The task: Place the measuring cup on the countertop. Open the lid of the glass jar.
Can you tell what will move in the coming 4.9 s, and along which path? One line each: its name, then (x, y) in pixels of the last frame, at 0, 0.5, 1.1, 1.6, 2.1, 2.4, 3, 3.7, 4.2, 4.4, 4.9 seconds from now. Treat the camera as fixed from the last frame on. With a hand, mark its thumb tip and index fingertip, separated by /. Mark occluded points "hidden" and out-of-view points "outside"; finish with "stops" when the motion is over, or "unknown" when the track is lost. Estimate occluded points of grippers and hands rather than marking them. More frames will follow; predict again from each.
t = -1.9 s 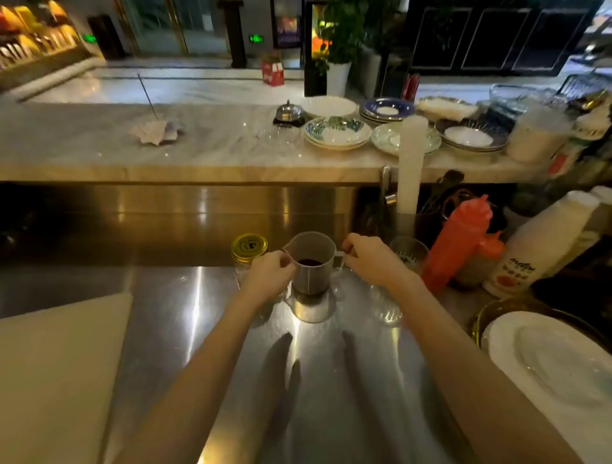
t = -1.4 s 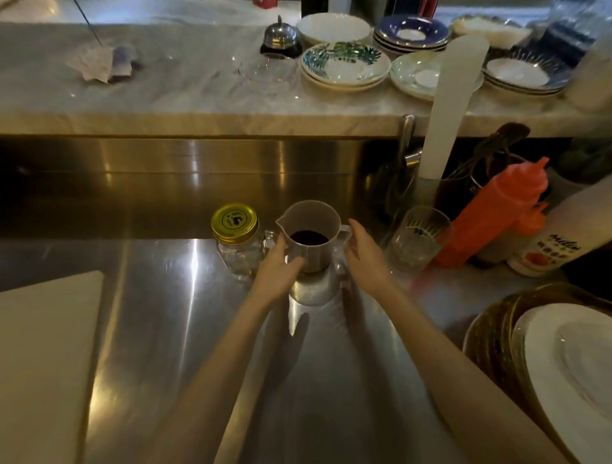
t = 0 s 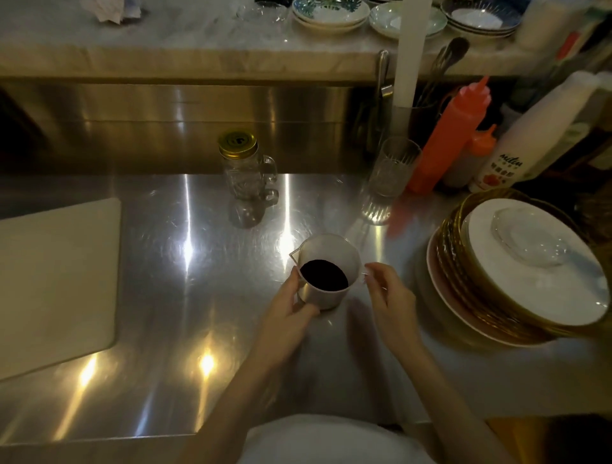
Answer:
glass jar with handle: (245, 173) (245, 173) (244, 171) (248, 179) (230, 217) (226, 259) (232, 280) (233, 278) (243, 268) (247, 268) (250, 270)
gold metal jar lid: (237, 144) (237, 144) (237, 144) (241, 145) (221, 182) (214, 226) (223, 251) (222, 249) (236, 238) (240, 239) (243, 240)
left hand: (316, 303)/(314, 258) (282, 273)/(289, 252) (241, 174)/(225, 161) (245, 182)/(240, 163) (223, 229)/(220, 198) (220, 274)/(215, 242) (226, 292)/(216, 258) (217, 308)/(225, 273) (200, 250)/(223, 244) (208, 238)/(234, 237) (209, 270)/(228, 270)
right hand: (369, 273)/(364, 266) (367, 243)/(353, 238) (278, 168)/(279, 155) (274, 168)/(273, 162) (262, 213)/(263, 207) (260, 251)/(260, 246) (265, 274)/(263, 262) (248, 200)/(246, 246) (254, 189)/(245, 224) (261, 184)/(255, 233) (265, 191)/(255, 231)

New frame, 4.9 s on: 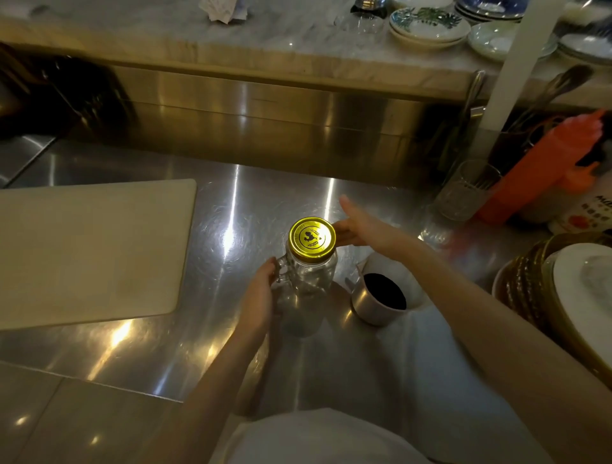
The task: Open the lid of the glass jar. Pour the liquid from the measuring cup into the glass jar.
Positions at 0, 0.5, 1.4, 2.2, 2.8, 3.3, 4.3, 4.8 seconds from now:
translucent plastic measuring cup: (385, 290) (385, 290) (385, 290) (385, 290) (385, 287) (384, 287) (426, 217) (478, 127)
glass jar with handle: (310, 269) (316, 270) (316, 251) (316, 250) (317, 257) (319, 258) (344, 237) (370, 193)
gold metal jar lid: (312, 238) (320, 239) (365, 210) (360, 227) (379, 253) stops
left hand: (275, 261)/(293, 264) (288, 245)/(306, 247) (330, 280)/(304, 236) (329, 278)/(305, 233) (331, 279)/(303, 239) (315, 272)/(302, 236) (315, 211)/(317, 234) (338, 144)/(330, 182)
right hand: (342, 195)/(321, 232) (335, 213)/(341, 236) (354, 240)/(353, 207) (356, 243)/(360, 206) (418, 279)/(415, 278) (418, 283)/(419, 300) (470, 194)/(469, 208) (524, 24)/(539, 66)

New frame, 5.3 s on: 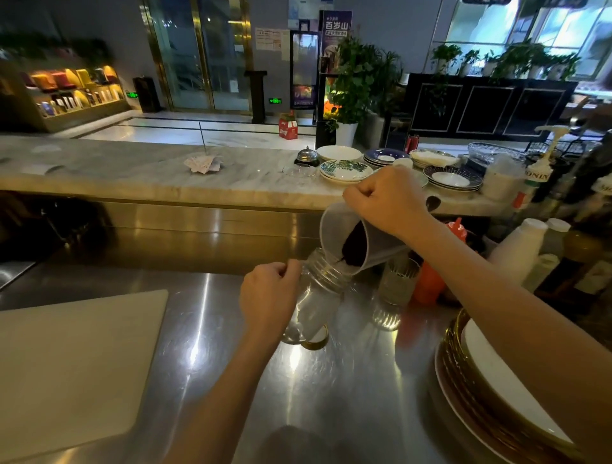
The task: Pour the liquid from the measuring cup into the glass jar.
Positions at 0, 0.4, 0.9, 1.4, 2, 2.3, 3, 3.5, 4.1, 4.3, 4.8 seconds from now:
translucent plastic measuring cup: (360, 239) (355, 240) (352, 247) (348, 250) (348, 247) stops
left hand: (292, 261)/(289, 293) (290, 263)/(289, 295) (292, 267)/(289, 298) (292, 271)/(287, 301) (294, 272)/(288, 301) stops
right hand: (350, 182)/(366, 212) (344, 185)/(359, 212) (340, 194)/(355, 219) (336, 196)/(352, 223) (337, 196)/(354, 224) (337, 194)/(355, 223) (336, 193)/(354, 223) (336, 197)/(355, 226) (335, 197)/(353, 226) stops

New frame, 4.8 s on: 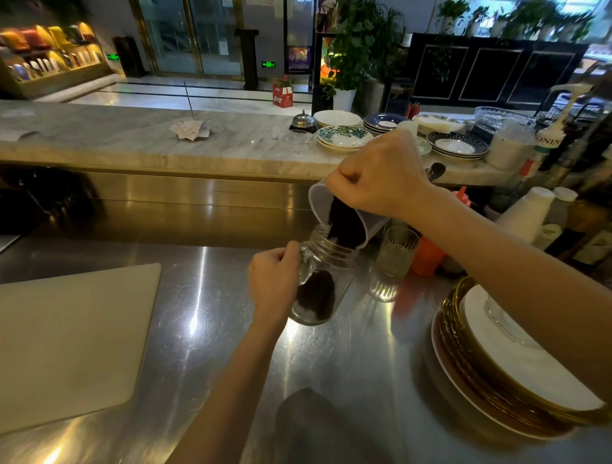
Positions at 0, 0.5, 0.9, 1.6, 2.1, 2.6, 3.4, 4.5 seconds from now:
right hand: (332, 159)/(353, 192) (329, 162)/(351, 195) (325, 165)/(347, 197) (329, 165)/(351, 196) (329, 160)/(350, 190) (318, 168)/(345, 194) stops

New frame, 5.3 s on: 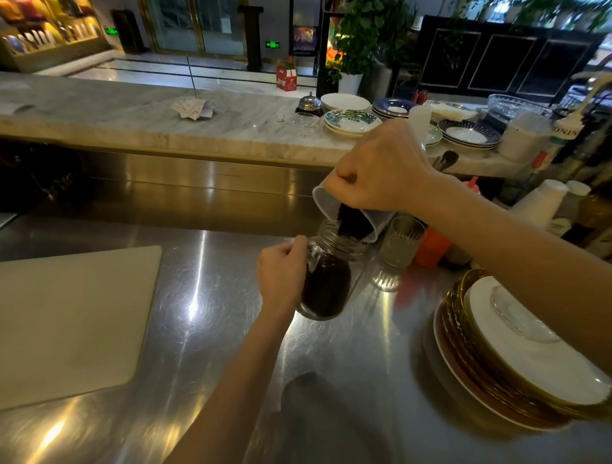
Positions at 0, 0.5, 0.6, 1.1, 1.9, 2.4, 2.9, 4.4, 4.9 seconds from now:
translucent plastic measuring cup: (352, 211) (352, 211) (353, 210) (352, 209) (352, 210) (353, 208) (351, 204) (363, 217) (350, 261)
glass jar with handle: (331, 272) (332, 271) (330, 271) (331, 269) (333, 270) (332, 271) (332, 272) (315, 285) (288, 311)
left hand: (302, 239)/(304, 266) (303, 239)/(303, 266) (303, 238)/(303, 265) (303, 236)/(305, 264) (303, 237)/(305, 264) (303, 238)/(306, 265) (303, 238)/(304, 264) (285, 261)/(289, 275) (264, 290)/(276, 296)
right hand: (333, 158)/(359, 188) (332, 159)/(360, 190) (334, 160)/(359, 190) (333, 157)/(361, 187) (332, 161)/(360, 190) (332, 165)/(361, 194) (330, 169)/(360, 196) (379, 171)/(387, 197) (379, 260)/(375, 261)

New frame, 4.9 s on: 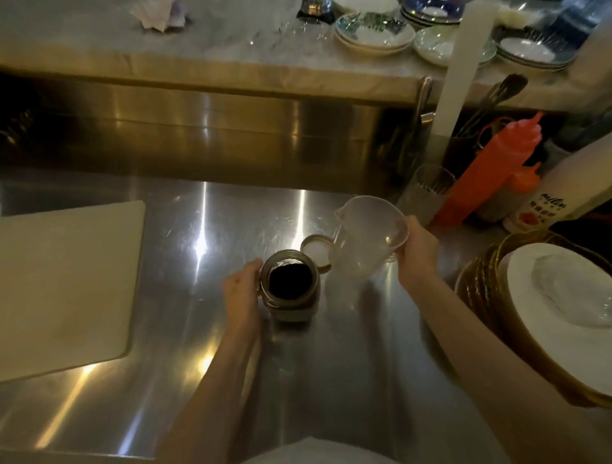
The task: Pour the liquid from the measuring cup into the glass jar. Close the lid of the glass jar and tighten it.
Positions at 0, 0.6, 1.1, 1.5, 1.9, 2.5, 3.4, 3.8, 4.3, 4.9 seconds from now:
translucent plastic measuring cup: (368, 235) (362, 251) (370, 252) stops
glass jar with handle: (290, 286) (308, 286) (307, 282) (307, 281) (307, 277) (308, 280) (299, 292) stops
gold metal jar lid: (318, 253) (318, 253) (318, 253) (315, 246) (318, 249) (311, 206) (306, 274) stops
left hand: (261, 261)/(275, 269) (282, 265)/(287, 270) (283, 271)/(285, 257) (327, 302)/(300, 257) (329, 302)/(303, 252) (329, 304)/(302, 256) (323, 301)/(296, 253) stops
right hand: (400, 223)/(396, 226) (394, 245)/(394, 252) (383, 221)/(376, 229) (300, 240)/(315, 229) (299, 253)/(312, 244) (300, 201)/(308, 189) (300, 298)/(306, 242) (295, 298)/(312, 245) (288, 297)/(322, 254) (288, 298)/(312, 244)

